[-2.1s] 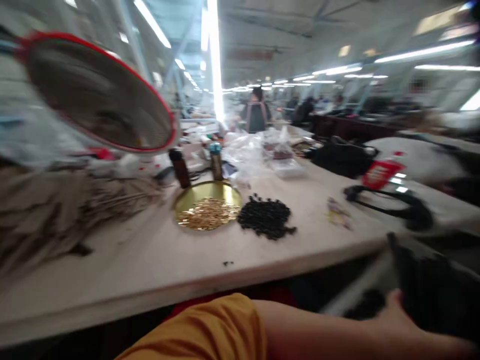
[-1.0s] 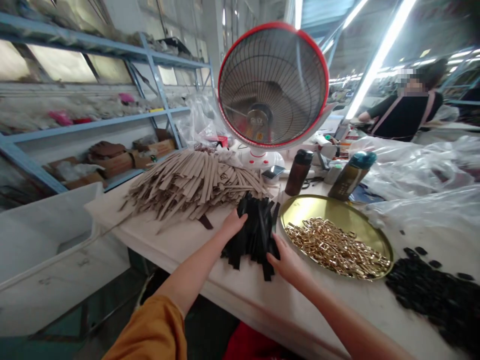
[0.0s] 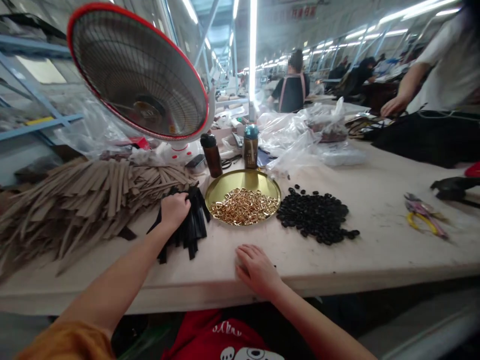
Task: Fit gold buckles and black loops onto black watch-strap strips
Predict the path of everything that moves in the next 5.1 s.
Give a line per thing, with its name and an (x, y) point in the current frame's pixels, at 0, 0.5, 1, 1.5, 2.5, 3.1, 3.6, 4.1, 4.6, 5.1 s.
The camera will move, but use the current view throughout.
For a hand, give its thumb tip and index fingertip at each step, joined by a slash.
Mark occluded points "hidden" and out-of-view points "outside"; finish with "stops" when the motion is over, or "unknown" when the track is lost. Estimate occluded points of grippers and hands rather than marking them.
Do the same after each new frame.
black watch-strap strip: hidden (255, 249) (254, 278) (255, 270) (252, 265) (246, 268) (251, 268) (253, 268) (246, 257) (225, 264)
small black strap loop: hidden hidden hidden (298, 232) (283, 249) (272, 250) (275, 252) (266, 261) hidden hidden
left hand: (190, 200)/(190, 197) (250, 249)/(251, 251) (262, 260)/(276, 272) (262, 259)/(269, 258) (260, 260)/(264, 262) (256, 263)/(260, 263) (259, 265)/(262, 270) (263, 266)/(264, 275) (249, 253)/(253, 243) (231, 245)/(232, 249)
right hand: (240, 266)/(234, 251) (287, 249)/(282, 258) (287, 256)/(290, 272) (297, 234)/(300, 229) (283, 245)/(281, 245) (274, 250)/(276, 248) (278, 248)/(276, 253) (266, 261)/(268, 263) (254, 248)/(256, 257) (250, 217)/(252, 220)

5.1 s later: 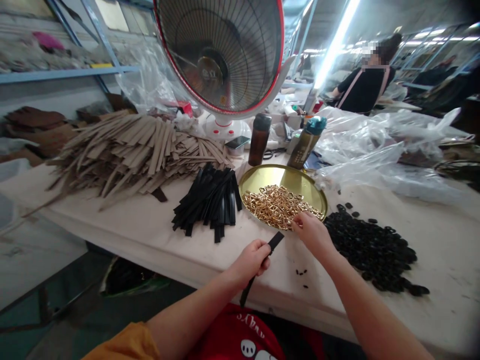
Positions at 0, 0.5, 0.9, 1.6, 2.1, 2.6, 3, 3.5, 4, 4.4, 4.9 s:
black watch-strap strip: (259, 265) (275, 268) (282, 278) (288, 281) (295, 282) (295, 275) (293, 271) (287, 270) (296, 262) (285, 266) (289, 275)
gold buckle: (295, 222) (306, 260) (297, 273) (298, 281) (302, 280) hidden hidden hidden hidden hidden hidden
small black strap loop: hidden hidden hidden hidden hidden hidden hidden (351, 241) (326, 260) (313, 262) (309, 273)
left hand: (271, 248)/(270, 252) (286, 267)/(286, 273) (293, 277)/(294, 282) (296, 285)/(292, 290) (298, 288)/(291, 291) (308, 278)/(296, 285) (310, 276)/(293, 277) (306, 274)/(302, 276) (315, 264)/(309, 268) (301, 266)/(299, 272) (301, 279)/(297, 286)
right hand: (292, 222)/(294, 226) (311, 256)/(309, 260) (301, 272)/(301, 270) (304, 279)/(300, 282) (303, 286)/(303, 287) (307, 279)/(303, 277) (307, 279)/(304, 279) (350, 241)/(351, 242) (334, 264)/(332, 259) (319, 266)/(317, 262) (314, 276)/(311, 271)

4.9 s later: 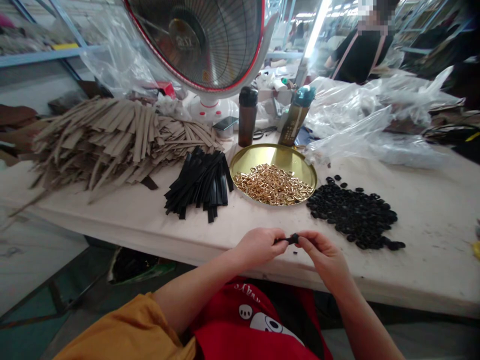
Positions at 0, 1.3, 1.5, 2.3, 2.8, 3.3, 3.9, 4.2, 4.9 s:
black watch-strap strip: (276, 242) (279, 247) (269, 250) (276, 255) (279, 263) (274, 257) (277, 258) (275, 259) (273, 263)
small black strap loop: hidden hidden hidden hidden hidden hidden (278, 256) (280, 260) (282, 265)
gold buckle: hidden (286, 245) (289, 247) (299, 255) (303, 267) (305, 262) (302, 260) (303, 264) (304, 270)
small black strap loop: (294, 238) (291, 251) (289, 257) hidden hidden hidden hidden hidden hidden
left hand: (286, 243)/(284, 250) (283, 248)/(280, 248) (284, 252)/(278, 251) (280, 261)/(281, 255) (281, 265)/(280, 267) (283, 267)/(279, 259) (282, 262)/(278, 258) (278, 261)/(280, 265) (279, 272)/(276, 277)
right hand: (298, 239)/(297, 237) (293, 249)/(285, 244) (288, 253)/(282, 254) (287, 252)/(287, 252) (286, 262)/(287, 263) (287, 254)/(289, 256) (285, 254)/(282, 253) (284, 258)/(285, 262) (285, 263)/(285, 266)

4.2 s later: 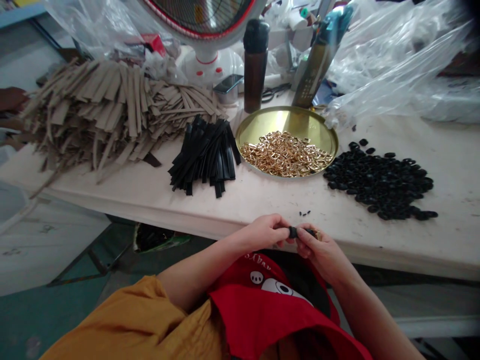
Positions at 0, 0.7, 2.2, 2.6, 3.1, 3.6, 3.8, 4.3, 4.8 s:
black watch-strap strip: (287, 231) (285, 235) (288, 238) (288, 242) (288, 239) (280, 264) (281, 248) (283, 234) (284, 232)
small black strap loop: (293, 232) (294, 237) (298, 241) (297, 245) (293, 239) (298, 254) (302, 248) (305, 239) (306, 243)
gold buckle: (318, 235) (319, 241) (324, 248) (324, 250) (324, 252) (325, 253) (325, 254) (327, 249) (331, 253)
left hand: (291, 233)/(292, 237) (291, 244)/(288, 247) (302, 247)/(295, 257) (303, 254)/(290, 265) (290, 243)/(284, 245) (293, 252)/(292, 257) (300, 247)/(298, 255) (300, 246)/(306, 254) (297, 233)/(299, 248)
right hand: (297, 230)/(297, 233) (298, 235)/(298, 237) (303, 237)/(298, 229) (304, 240)/(298, 231) (300, 243)/(296, 240) (305, 251)/(304, 254) (307, 245)/(305, 248) (311, 239)/(306, 241) (314, 241)/(309, 246)

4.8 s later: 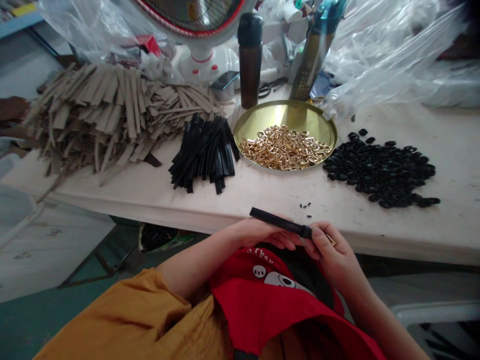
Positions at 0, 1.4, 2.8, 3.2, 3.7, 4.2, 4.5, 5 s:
black watch-strap strip: (283, 223) (279, 221) (283, 232) (284, 237) (289, 242) stops
small black strap loop: (306, 232) (300, 229) (295, 235) (296, 241) (294, 245) stops
gold buckle: (331, 240) (323, 241) (321, 243) (322, 246) (318, 248) (316, 250) (324, 250) (320, 249)
left hand: (297, 223)/(299, 237) (303, 234)/(303, 239) (290, 241)/(290, 240) (291, 247)/(288, 250) (293, 248)/(282, 256) (293, 248)/(281, 261) (296, 247)/(286, 258) (290, 244)/(290, 258)
right hand: (313, 230)/(309, 236) (304, 230)/(301, 232) (301, 236)/(300, 237) (302, 238)/(301, 241) (299, 240)/(294, 235) (298, 243)/(289, 230) (303, 243)/(292, 228) (299, 243)/(287, 230)

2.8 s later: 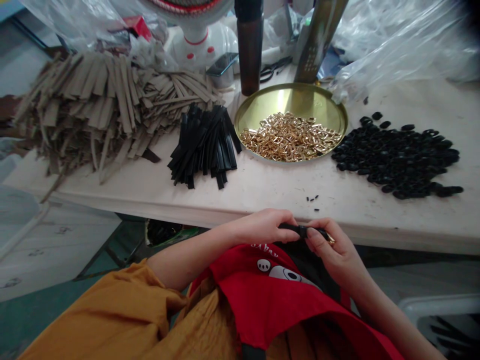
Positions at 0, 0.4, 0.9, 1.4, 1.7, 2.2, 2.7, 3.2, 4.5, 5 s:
black watch-strap strip: (289, 228) (290, 234) (296, 238) (295, 242) (296, 244) (296, 242) (298, 236) (291, 241) (285, 238) (292, 243)
small black strap loop: (302, 231) (303, 238) (301, 242) (301, 244) (305, 245) (301, 243) (303, 238) (298, 243) stops
gold buckle: (331, 240) (332, 243) (328, 245) (326, 247) (335, 247) (331, 247) (329, 242) (322, 246) hidden hidden
left hand: (297, 238)/(297, 236) (298, 244)/(295, 247) (300, 246)/(289, 254) (301, 246)/(288, 259) (304, 245)/(294, 257) (297, 241)/(297, 256) (300, 238)/(293, 245) (300, 248)/(292, 245) (292, 246)/(287, 249) (295, 245)/(283, 254)
right hand: (309, 232)/(307, 233) (310, 235)/(309, 238) (307, 237)/(301, 231) (305, 240)/(295, 226) (312, 240)/(299, 224) (307, 241)/(293, 227) (309, 235)/(309, 241) (306, 238)/(305, 241) (303, 240)/(300, 243) (300, 245)/(298, 248)

